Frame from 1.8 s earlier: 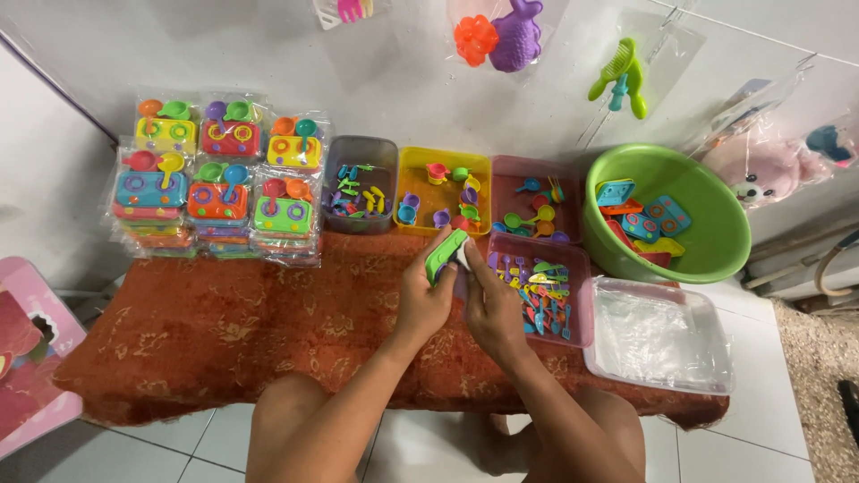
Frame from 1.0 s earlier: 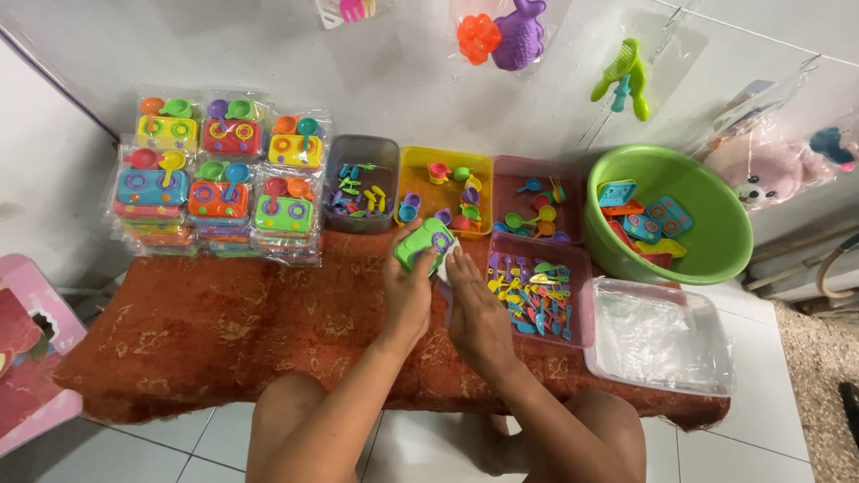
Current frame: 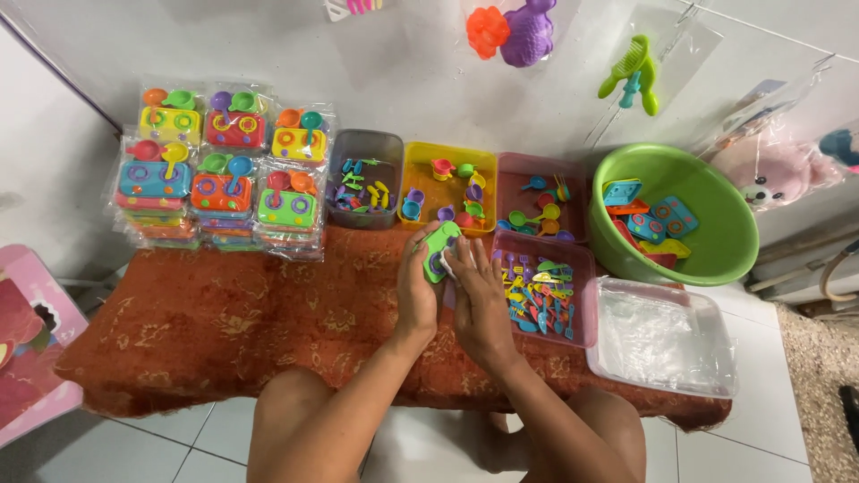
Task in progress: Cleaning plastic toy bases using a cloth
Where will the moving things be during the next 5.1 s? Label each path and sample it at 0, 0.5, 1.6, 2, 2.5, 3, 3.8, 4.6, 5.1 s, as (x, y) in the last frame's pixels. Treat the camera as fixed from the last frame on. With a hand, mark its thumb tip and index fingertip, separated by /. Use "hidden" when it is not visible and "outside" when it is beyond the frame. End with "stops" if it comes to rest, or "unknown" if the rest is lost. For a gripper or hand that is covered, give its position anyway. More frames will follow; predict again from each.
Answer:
green toy stove base: (440, 251) (436, 247) (435, 241) (439, 255) (441, 263) (459, 270) (443, 258) (430, 249) (460, 296)
purple and grey cloth: (448, 266) (435, 279) (485, 281) (472, 235) (463, 257) (477, 261) (468, 262) (466, 260) (541, 251)
left hand: (419, 246)/(431, 225) (409, 245)/(414, 220) (424, 229)/(426, 215) (438, 241)/(440, 230) (426, 241)/(439, 238) (444, 250)/(466, 246) (417, 237)/(443, 228) (433, 238)/(431, 225) (462, 288)/(456, 277)
right hand: (460, 277)/(442, 250) (453, 291)/(427, 276) (519, 258)/(508, 248) (486, 263)/(468, 248) (481, 263)/(466, 251) (501, 254)/(483, 244) (482, 263)/(471, 253) (477, 262)/(469, 238) (566, 242)/(562, 225)

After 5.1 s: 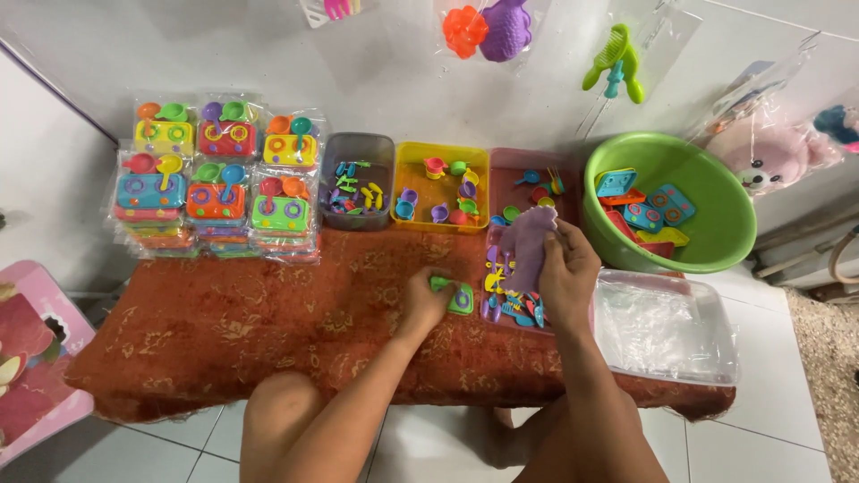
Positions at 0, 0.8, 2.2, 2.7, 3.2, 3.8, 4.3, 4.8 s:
purple and grey cloth: (528, 247) (397, 276) (423, 257) (434, 249) (453, 241) (469, 247) stops
teal toy pan: hidden hidden (425, 250) (448, 234) (449, 233) hidden hidden hidden
left hand: (455, 288)/(449, 276) (455, 264)/(448, 258) (411, 231)/(421, 231) (427, 233)/(424, 228) (431, 228)/(428, 223) (452, 248)/(457, 245) (451, 252)/(449, 245) (454, 257)/(451, 247)
right hand: (552, 237)/(548, 220) (512, 203)/(517, 196) (427, 264)/(419, 256) (486, 246)/(476, 235) (464, 247)/(470, 236) stops

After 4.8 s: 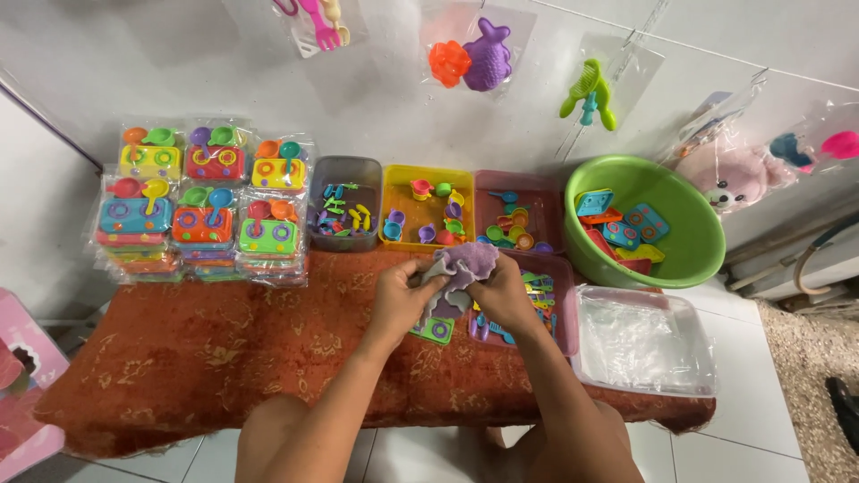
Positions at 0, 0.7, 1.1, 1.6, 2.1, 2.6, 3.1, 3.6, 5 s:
purple and grey cloth: (458, 272) (448, 274) (451, 268) (449, 263) (449, 264) (461, 256) (456, 263) (457, 263) (368, 246)
left hand: (448, 280)/(444, 270) (441, 272)/(440, 267) (441, 276)/(435, 263) (443, 271)/(438, 264) (439, 268)/(434, 263) (446, 271)/(442, 264) (448, 276)/(441, 271) (447, 277)/(444, 272) (328, 213)/(349, 217)
right hand: (453, 275)/(459, 264) (454, 272)/(448, 265) (447, 273)/(452, 258) (452, 267)/(455, 260) (450, 266)/(454, 260) (463, 259)/(462, 251) (463, 265)/(458, 257) (465, 261)/(458, 260) (435, 273)/(436, 268)

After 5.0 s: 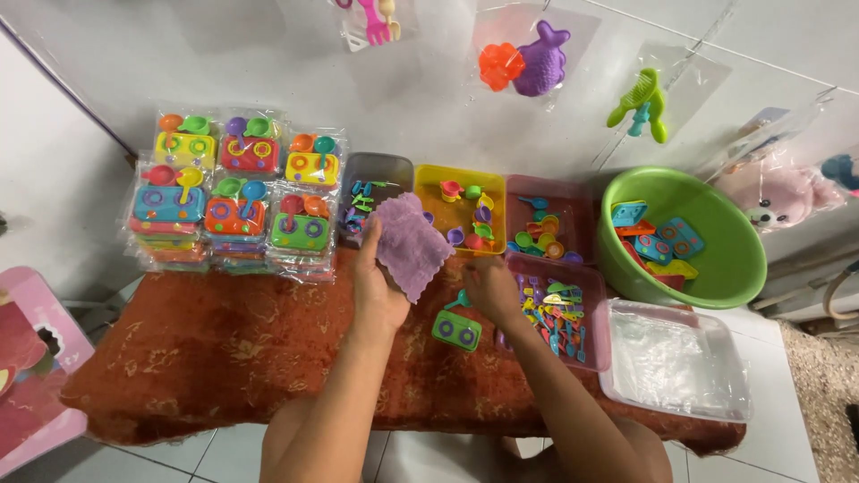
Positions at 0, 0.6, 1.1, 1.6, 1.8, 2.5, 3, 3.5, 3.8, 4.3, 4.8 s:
purple and grey cloth: (409, 244) (404, 248) (441, 263) (470, 272) (467, 267) (485, 270) (487, 262) (473, 267) (472, 261) (476, 276) (485, 276)
purple toy pot: (455, 236) (453, 226) (471, 254) (483, 256) (474, 248) hidden hidden hidden hidden hidden hidden
left hand: (374, 209)/(391, 213) (382, 221)/(385, 222) (384, 235)/(422, 233) (468, 264)/(466, 253) (456, 258)/(453, 247) (471, 262)/(478, 260) (470, 267)/(472, 256) (457, 255)/(454, 253) (461, 257)/(458, 254) (472, 257)/(472, 259) (475, 252)/(470, 251)
right hand: (466, 274)/(467, 269) (464, 222)/(459, 225) (491, 257)/(492, 245) (500, 252)/(502, 244) (494, 295)/(491, 302) (485, 265)/(494, 258) (496, 258)/(489, 261) (500, 255)/(502, 257) (479, 275)/(478, 268) (482, 273)/(479, 273) (503, 265)/(478, 257)

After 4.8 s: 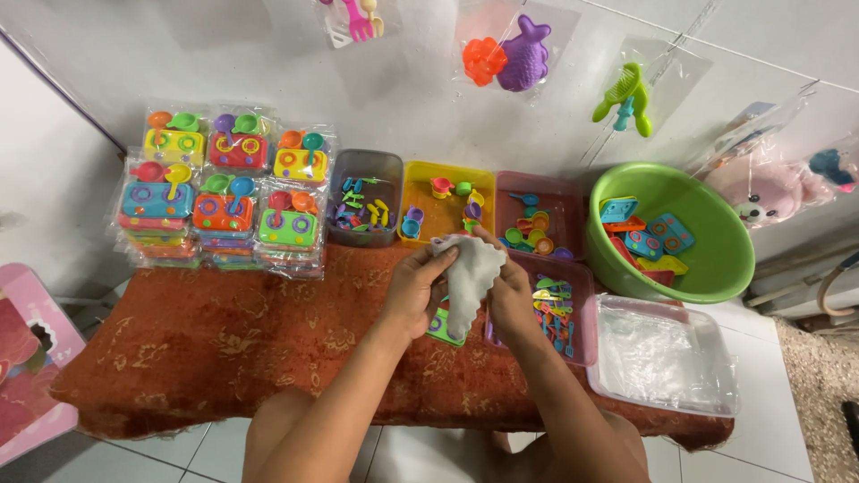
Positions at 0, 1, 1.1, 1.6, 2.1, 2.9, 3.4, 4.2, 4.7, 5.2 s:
purple and grey cloth: (468, 275) (466, 258) (468, 257) (461, 260) (452, 270) (451, 273) (452, 274) (457, 281) (463, 281) (453, 274)
left hand: (458, 251)/(454, 250) (456, 249)/(451, 256) (454, 251)/(462, 260) (455, 244)/(456, 265) (434, 253)/(443, 274) (443, 257)/(445, 260) (445, 252)/(447, 262) (451, 256)/(463, 251) (452, 258)/(458, 261) (437, 246)/(444, 248)
right hand: (485, 264)/(460, 256) (465, 273)/(461, 266) (461, 270)/(458, 267) (467, 277)/(454, 253) (449, 274)/(456, 277) (462, 281)/(459, 275) (465, 290)/(456, 283) (463, 267)/(463, 265) (483, 268)/(470, 259) (477, 265)/(487, 236)

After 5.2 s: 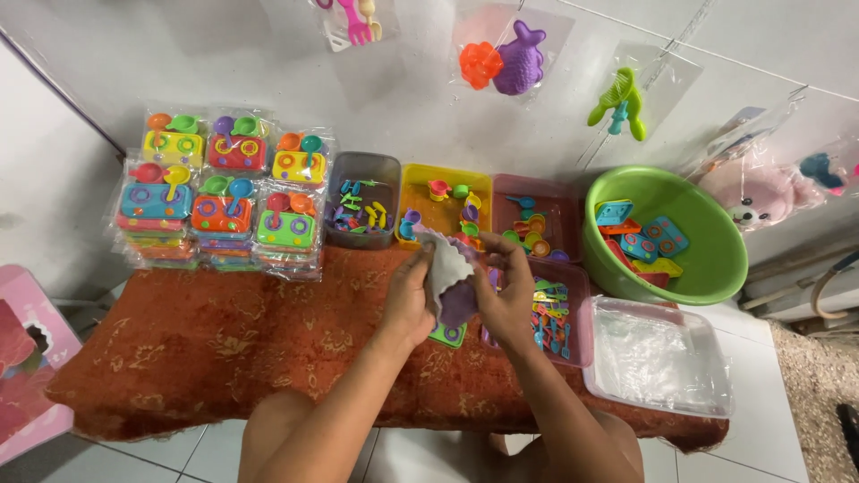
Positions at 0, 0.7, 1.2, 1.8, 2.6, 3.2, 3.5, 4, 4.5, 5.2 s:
left hand: (433, 245)/(440, 248) (420, 238)/(422, 233) (442, 250)/(442, 244) (446, 257)/(450, 248) (438, 259)/(444, 254) (447, 256)/(456, 258) (437, 254)/(445, 252) (442, 250)/(447, 257) (434, 247)/(443, 261) (436, 245)/(447, 252)
right hand: (472, 264)/(482, 235) (451, 277)/(453, 270) (445, 277)/(442, 259) (445, 279)/(445, 268) (453, 279)/(451, 265) (467, 265)/(459, 259) (457, 269)/(454, 251) (443, 281)/(442, 270) (447, 281)/(445, 280) (463, 285)/(452, 284)

